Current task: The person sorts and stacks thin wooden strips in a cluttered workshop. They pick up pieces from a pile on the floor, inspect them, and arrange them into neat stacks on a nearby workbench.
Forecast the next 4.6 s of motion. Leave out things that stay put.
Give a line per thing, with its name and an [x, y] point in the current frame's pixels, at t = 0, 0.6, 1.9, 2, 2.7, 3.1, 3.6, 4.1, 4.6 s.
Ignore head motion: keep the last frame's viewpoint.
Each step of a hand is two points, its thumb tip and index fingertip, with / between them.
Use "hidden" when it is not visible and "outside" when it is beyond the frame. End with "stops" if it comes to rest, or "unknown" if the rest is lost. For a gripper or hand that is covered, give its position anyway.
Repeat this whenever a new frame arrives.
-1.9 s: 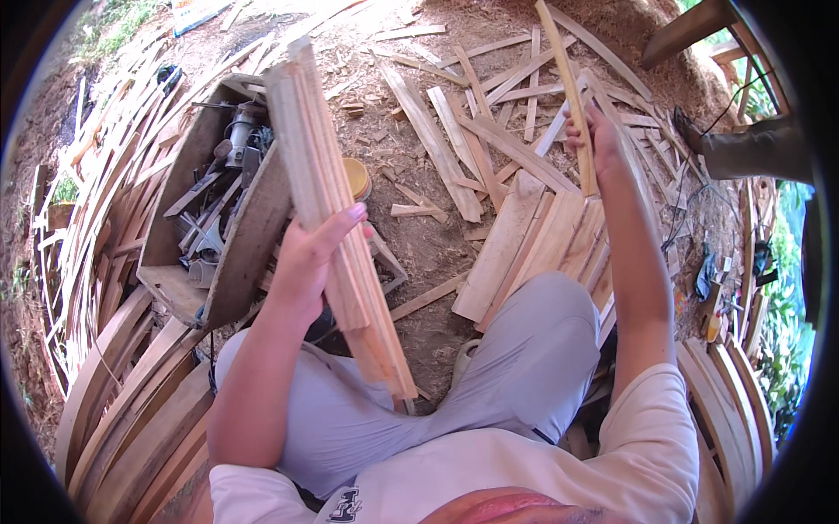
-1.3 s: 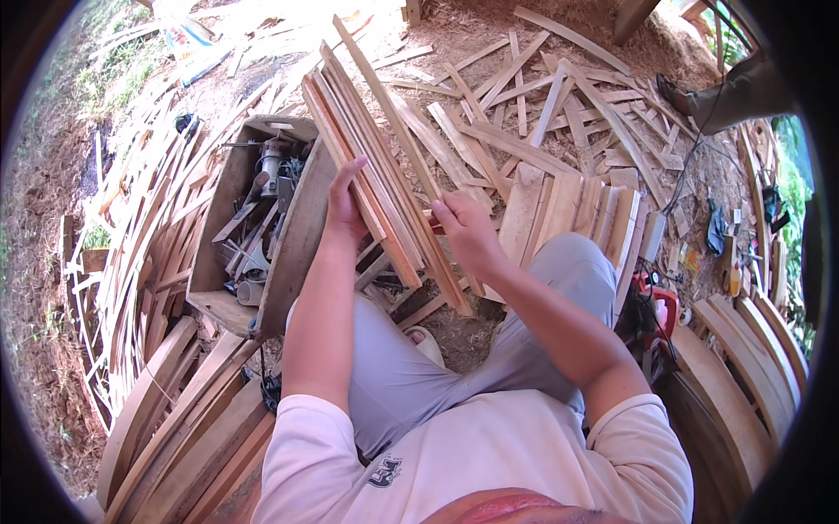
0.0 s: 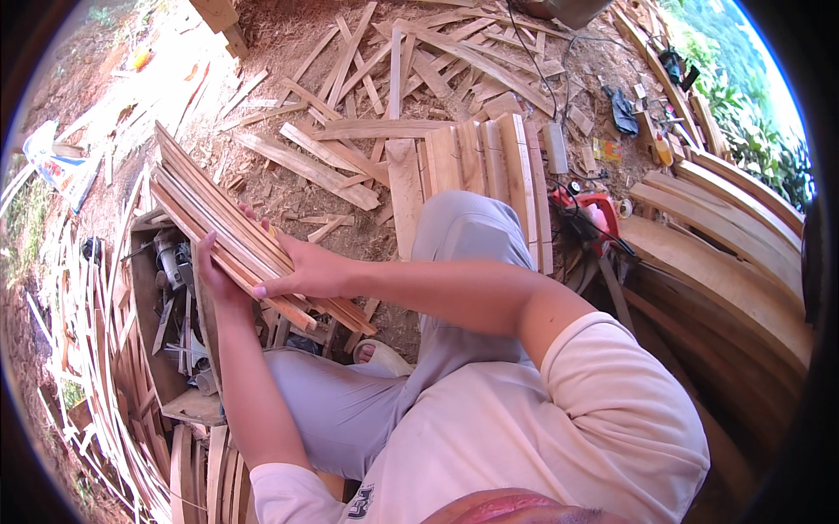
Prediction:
bundle of thin wooden strips: [243, 238] [278, 328] [489, 314] [518, 319] [642, 473] [628, 508] outside outside outside
left hand: [212, 233]/[232, 205] [246, 280]/[276, 277] [364, 394]/[343, 318] [398, 399]/[376, 322] [638, 486]/[640, 471] [636, 496]/[638, 488] outside outside outside
right hand: [259, 292]/[272, 253] [304, 365]/[341, 343] outside outside outside outside outside outside outside

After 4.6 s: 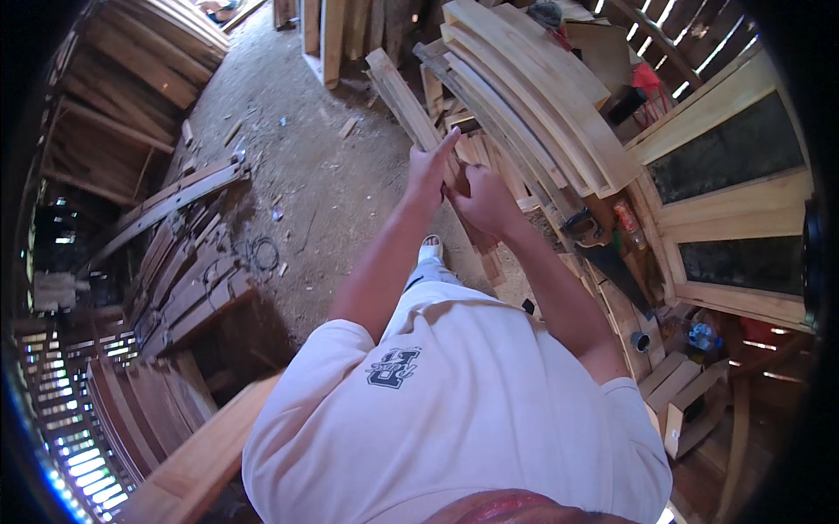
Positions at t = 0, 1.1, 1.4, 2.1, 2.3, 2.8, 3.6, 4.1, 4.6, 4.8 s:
bundle of thin wooden strips: [435, 157] [382, 107] [355, 115] [348, 85] [346, 78] [331, 71] [345, 66] stops
left hand: [452, 132]/[446, 139] [383, 76]/[381, 88] [355, 82]/[349, 92] [346, 59]/[348, 72] [346, 54]/[349, 68] [334, 50]/[334, 64] [351, 45]/[350, 60] stops
right hand: [452, 191]/[462, 169] [585, 299]/[585, 300] [602, 286]/[603, 287] [532, 178]/[537, 174] [525, 154]/[530, 146] [524, 156]/[530, 149] [527, 155]/[532, 147] [519, 144]/[529, 140] [517, 148]/[535, 138] [520, 154]/[535, 142]

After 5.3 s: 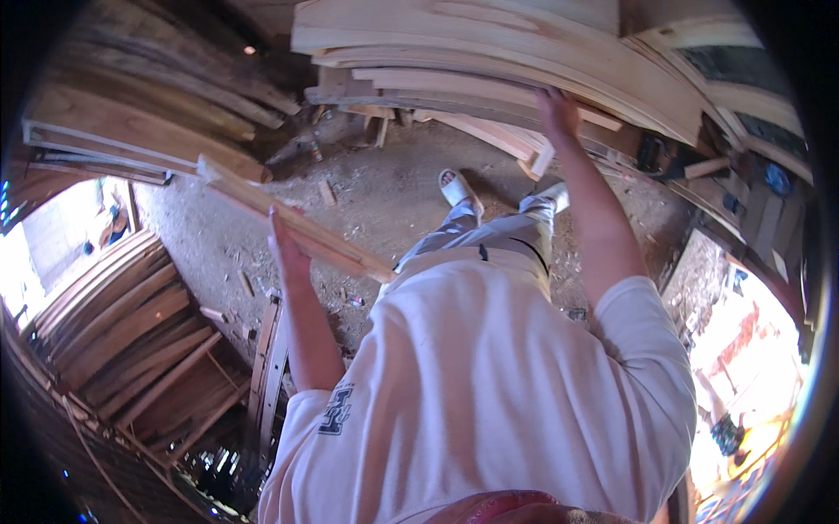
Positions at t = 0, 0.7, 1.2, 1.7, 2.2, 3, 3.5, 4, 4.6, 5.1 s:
bundle of thin wooden strips: [294, 225] [293, 217] [296, 218] [302, 222] [305, 225] [306, 207] [405, 128] [591, 76] [608, 72] [589, 57]
pale flat wooden strip: [492, 88] [499, 91] [495, 89] [489, 78] [490, 88] [469, 124] [669, 125] [738, 182] [681, 105] [657, 72]
left hand: [273, 210]/[285, 207] [275, 201]/[287, 199] [280, 204]/[291, 203] [286, 212]/[297, 210] [287, 213]/[298, 211] [286, 199]/[299, 189] [393, 105]/[398, 99] [592, 54]/[602, 55] [590, 21]/[624, 27] [571, 20]/[598, 21]
right hand: [538, 99]/[539, 90] [525, 101]/[530, 92] [531, 108]/[526, 94] [533, 105]/[530, 90] [529, 108]/[530, 98] [549, 180]/[549, 170] [652, 202]/[647, 202] [694, 234]/[688, 225] [656, 151]/[640, 130] [636, 148]/[619, 128]

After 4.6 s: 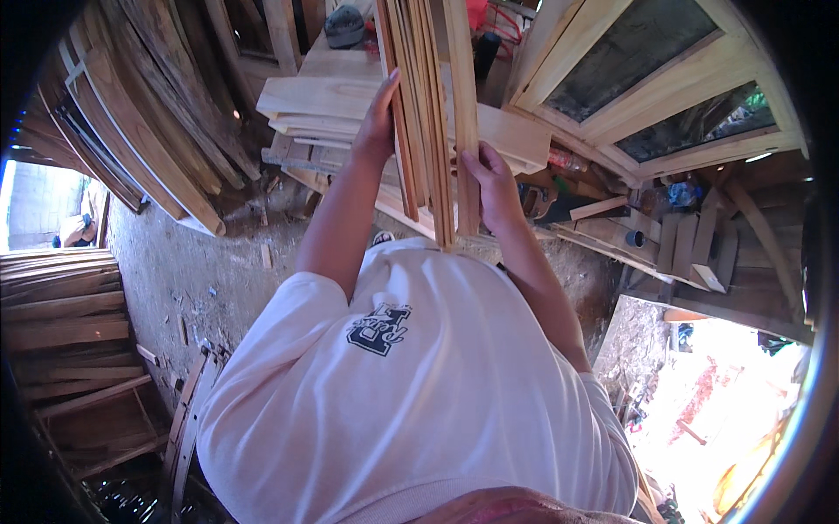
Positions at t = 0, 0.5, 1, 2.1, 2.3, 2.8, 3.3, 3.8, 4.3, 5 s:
bundle of thin wooden strips: [417, 105] [406, 100] [409, 98] [387, 117] [386, 119] [388, 118] [366, 105] [366, 96] [358, 92] [344, 119]
pale flat wooden strip: [464, 105] [442, 90] [448, 89] [434, 95] [449, 97] [434, 94] stops
left hand: [392, 73]/[433, 75] [385, 77]/[418, 77] [391, 75]/[419, 78] [369, 100]/[389, 103] [374, 108]/[390, 115] [380, 103]/[398, 114] [368, 94]/[382, 100] [359, 87]/[372, 89] [374, 97]/[376, 95] [365, 110]/[361, 113]
right hand: [467, 153]/[460, 146] [452, 156]/[445, 150] [453, 155]/[450, 150] [446, 151]/[452, 137] [453, 143]/[463, 133] [410, 166]/[424, 159] [364, 176]/[379, 150] [356, 176]/[381, 146] [360, 187]/[387, 144] [465, 140]/[468, 134]

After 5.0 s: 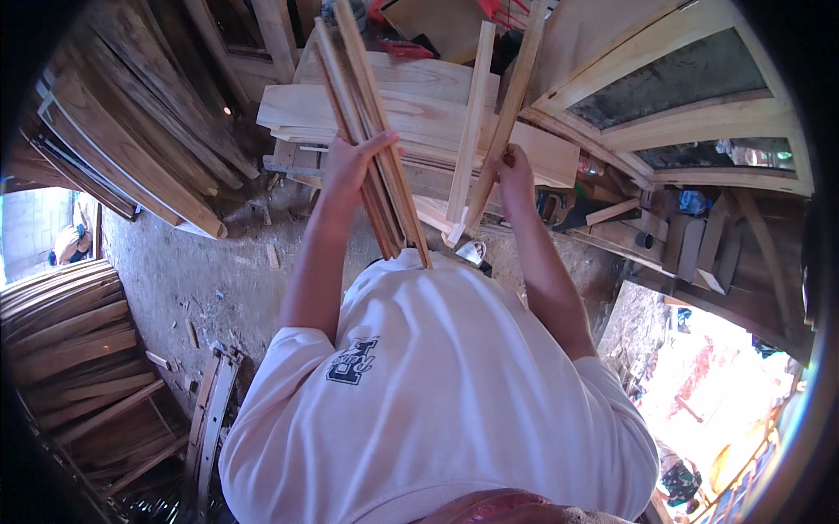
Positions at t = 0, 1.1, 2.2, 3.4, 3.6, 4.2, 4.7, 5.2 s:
bundle of thin wooden strips: [368, 144] [316, 157] [255, 214] [254, 210] [256, 210] [310, 153] [357, 129] [330, 157]
thin wooden strip: [510, 111] [503, 123] [414, 173] [397, 176] [397, 176] [408, 167] hidden hidden
thin wooden strip: hidden hidden hidden hidden hidden hidden [384, 111] [506, 129]
left hand: [394, 135]/[386, 135] [335, 145]/[333, 147] [257, 201]/[255, 203] [255, 201]/[253, 206] [257, 201]/[256, 205] [323, 143]/[321, 146] [370, 123]/[364, 121] [346, 145]/[340, 146]
right hand: [493, 156]/[495, 149] [499, 176]/[506, 170] [451, 199]/[449, 188] [444, 195]/[445, 180] [443, 194]/[446, 179] [502, 211]/[505, 199] [404, 177]/[403, 171] [498, 153]/[500, 147]

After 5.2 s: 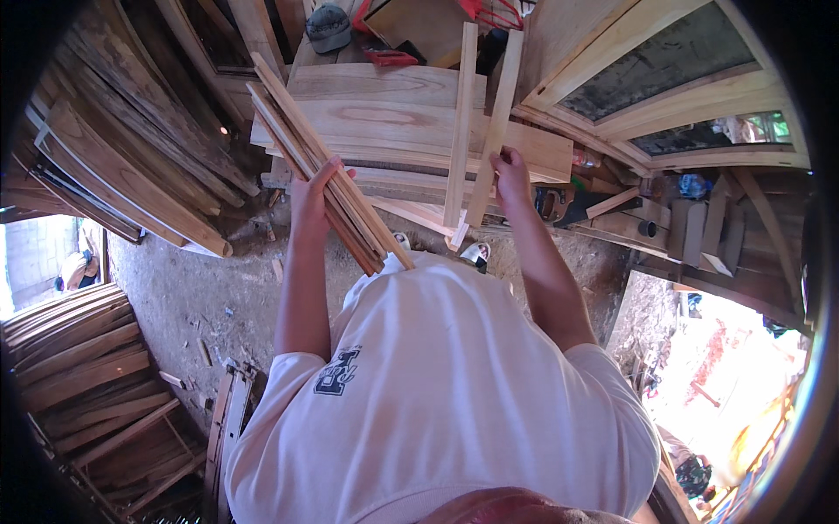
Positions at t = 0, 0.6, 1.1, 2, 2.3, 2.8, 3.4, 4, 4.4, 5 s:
bundle of thin wooden strips: [323, 173] [322, 184] [314, 186] [284, 222] [278, 223] [340, 153] [348, 146] [324, 194] [321, 202] [329, 193]
thin wooden strip: [497, 128] [481, 124] [551, 143] [402, 180] [403, 178] [413, 170] hidden hidden hidden hidden
thin wooden strip: hidden hidden hidden hidden hidden [351, 145] [398, 122] [488, 124] [476, 131] [476, 131]
left hand: [337, 160]/[332, 161] [328, 173]/[324, 175] [322, 175]/[318, 176] [292, 208]/[289, 212] [287, 213]/[283, 217] [354, 144]/[352, 150] [369, 139]/[362, 140] [344, 183]/[338, 184] [341, 191]/[335, 194] [347, 185]/[341, 188]
right hand: [491, 154]/[493, 148] [479, 161]/[489, 152] [542, 229]/[547, 219] [450, 203]/[452, 185] [452, 193]/[455, 172] [447, 209]/[451, 189] [410, 184]/[403, 174] [477, 169]/[479, 163] [469, 179]/[471, 173] [470, 177]/[471, 171]

